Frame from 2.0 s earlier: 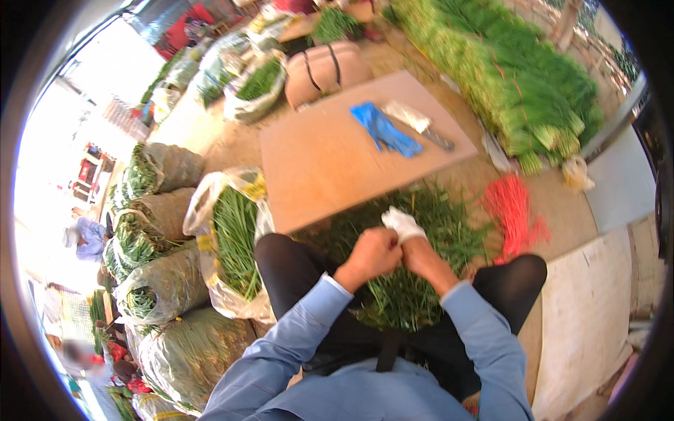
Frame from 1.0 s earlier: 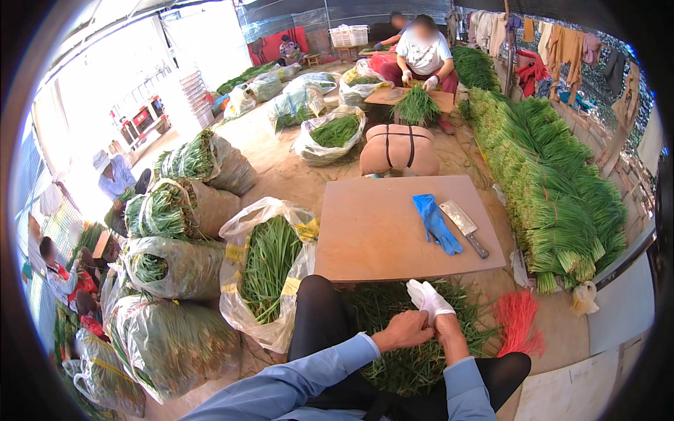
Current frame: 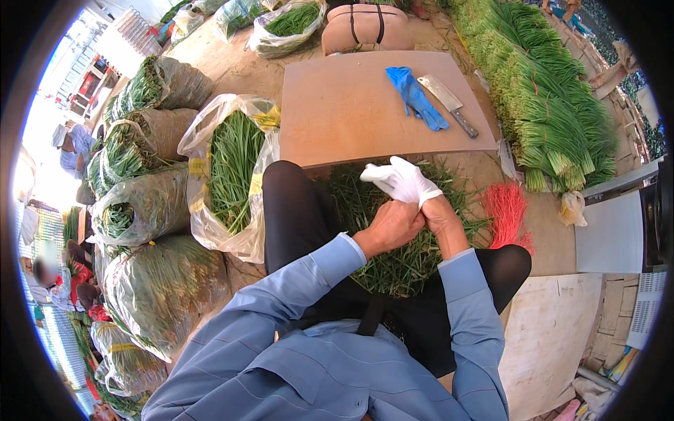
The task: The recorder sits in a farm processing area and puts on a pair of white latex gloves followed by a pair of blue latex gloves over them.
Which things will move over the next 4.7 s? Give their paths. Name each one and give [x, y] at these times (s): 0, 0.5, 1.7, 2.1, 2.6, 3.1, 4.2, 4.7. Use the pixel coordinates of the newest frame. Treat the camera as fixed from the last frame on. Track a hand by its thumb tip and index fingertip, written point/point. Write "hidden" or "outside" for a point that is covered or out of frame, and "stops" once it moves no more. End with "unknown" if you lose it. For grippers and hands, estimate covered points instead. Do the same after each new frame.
white latex glove: [403, 181] [388, 203] [417, 192] [416, 197] [414, 194] [414, 176] [394, 194] [409, 199]
left hand: [419, 212]/[410, 216] [412, 230]/[405, 234] [405, 210]/[400, 207] [400, 205]/[398, 203] [405, 206]/[403, 205] [420, 202]/[412, 201] [405, 223]/[398, 231] [397, 210]/[393, 209]
right hand: [412, 162]/[389, 160] [394, 191]/[369, 190] [400, 183]/[401, 185] [396, 181]/[402, 189] [392, 176]/[395, 189] [418, 152]/[398, 152] [387, 175]/[376, 181] [390, 176]/[379, 186]

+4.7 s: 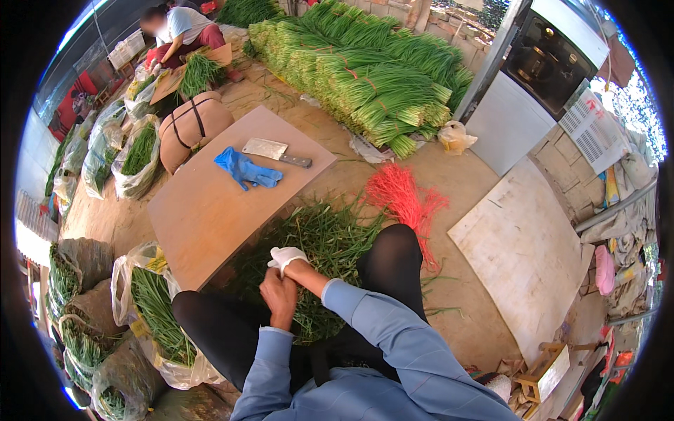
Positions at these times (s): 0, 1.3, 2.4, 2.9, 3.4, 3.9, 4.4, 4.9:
white latex glove: [286, 258] [292, 228] [276, 245] [287, 237] [287, 228] [284, 236] [289, 257] [293, 269]
left hand: [279, 276]/[277, 277] [281, 245]/[276, 241] [293, 259]/[288, 261] [268, 245]/[256, 234] [277, 243]/[264, 228] [290, 267]/[281, 256] [280, 269]/[275, 268] [280, 281]/[278, 284]
right hand: [263, 252]/[262, 265] [269, 223]/[279, 227] [260, 218]/[249, 240] [275, 197]/[248, 214] [271, 202]/[257, 212] [266, 219]/[265, 232] [273, 272]/[276, 271] [276, 292]/[275, 289]

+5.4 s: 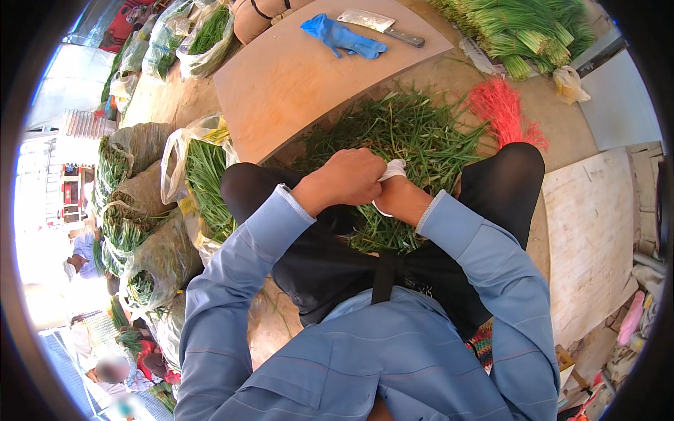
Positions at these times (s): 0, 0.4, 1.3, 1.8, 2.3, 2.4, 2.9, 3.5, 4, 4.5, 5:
white latex glove: [394, 171] [381, 173] [378, 190] [377, 207] [384, 192] [384, 191] [386, 182] [401, 171] [393, 122] [396, 121] [393, 128]
left hand: [371, 183]/[365, 178] [365, 185]/[361, 181] [383, 191]/[371, 193] [367, 211]/[363, 213] [375, 196]/[376, 192] [380, 195]/[382, 190] [387, 198]/[383, 196] [398, 178]/[398, 169] [405, 152]/[391, 157] [405, 161]/[395, 162] [426, 170]/[414, 172]
right hand: [375, 195]/[371, 192] [359, 200]/[354, 189] [346, 201]/[339, 203] [345, 221]/[340, 225] [364, 217]/[363, 212] [361, 217]/[355, 210] [355, 205]/[349, 193] [355, 179]/[348, 164] [386, 82]/[366, 100] [389, 82]/[377, 85] [389, 78]/[350, 97]

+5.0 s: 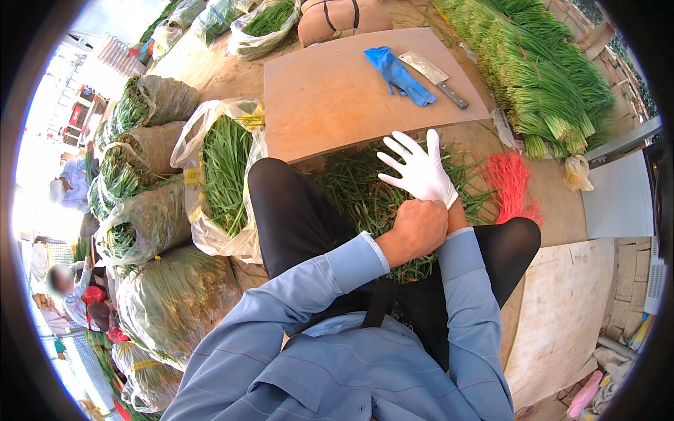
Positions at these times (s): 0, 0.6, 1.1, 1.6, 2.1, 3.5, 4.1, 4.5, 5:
white latex glove: [423, 174] [430, 168] [444, 156] [441, 161] [440, 165] [530, 185] [511, 159] [501, 156] [466, 158]
left hand: [440, 218]/[429, 217] [436, 206]/[428, 202] [429, 165]/[424, 138] [434, 186]/[429, 146] [424, 156]/[426, 151] [420, 180]/[431, 168] [412, 203]/[411, 195] [409, 209]/[406, 200] [401, 128]/[404, 133]
right hand: [435, 129]/[393, 133] [439, 121]/[393, 124] [449, 119]/[421, 109] [441, 125]/[408, 123] [438, 117]/[411, 106] [600, 160]/[522, 68] [561, 126]/[505, 80] [539, 118]/[491, 86] [481, 110]/[434, 104]

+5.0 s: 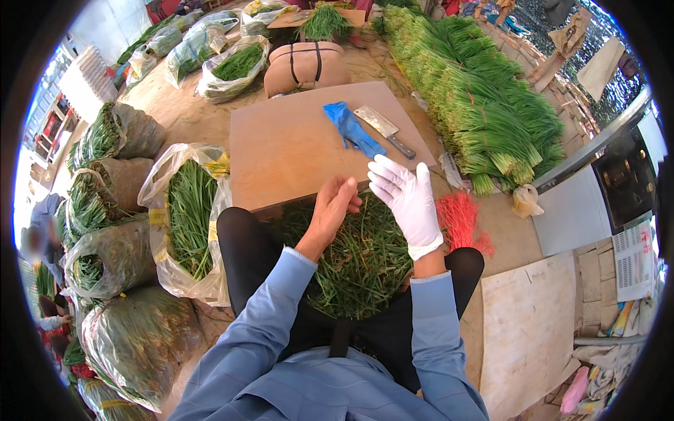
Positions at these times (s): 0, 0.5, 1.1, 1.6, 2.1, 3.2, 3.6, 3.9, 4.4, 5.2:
white latex glove: [411, 203] [374, 224] [382, 222] [386, 213] [382, 213] [385, 217] [381, 217] [384, 215] [380, 219] [383, 259]
left hand: [354, 180]/[356, 184] [332, 159]/[336, 175] [333, 154]/[335, 168] [386, 248]/[369, 244] [374, 251]/[367, 251] [385, 250]/[378, 250] [379, 245]/[372, 244] [376, 234]/[370, 234] [370, 229]/[371, 224] [369, 247]/[369, 241]
right hand: [423, 160]/[382, 157] [360, 176]/[339, 172] [366, 184]/[358, 169] [363, 190]/[384, 166] [361, 191]/[384, 166] [372, 188]/[372, 181] [378, 184]/[363, 186] [385, 186]/[367, 187] [379, 193]/[358, 196] [365, 245]/[366, 240]

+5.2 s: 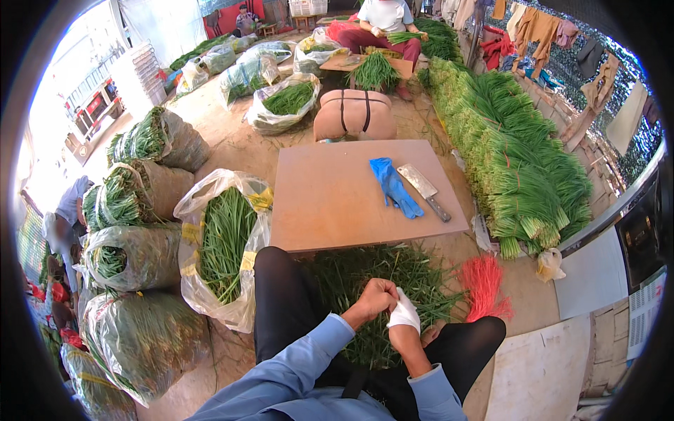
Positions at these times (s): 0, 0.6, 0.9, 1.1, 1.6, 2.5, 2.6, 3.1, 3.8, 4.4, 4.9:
white latex glove: [403, 314] [370, 261] [386, 270] [378, 295] [389, 296] [358, 302] stops
blue latex glove: [395, 188] [395, 188] [395, 188] [395, 188] [395, 188] [395, 188] [395, 188] [390, 187] [401, 249] [384, 267] [391, 258]
left hand: [393, 302]/[394, 296] [354, 247]/[361, 239] [373, 250]/[386, 243] [370, 257]/[375, 248] [394, 288]/[400, 285] [360, 248]/[358, 236] [355, 230]/[352, 218] [350, 217]/[346, 205] [374, 244]/[378, 239] [393, 247]/[390, 249] [394, 239]/[393, 238]
right hand: [390, 299]/[391, 295] [422, 322]/[421, 310] [394, 285]/[407, 259] [383, 298]/[382, 295] [399, 284]/[392, 279] [412, 255]/[411, 256] [403, 241]/[404, 244] [394, 185]/[396, 185] [437, 213]/[432, 206] [420, 241]/[422, 238] [395, 254]/[394, 253]

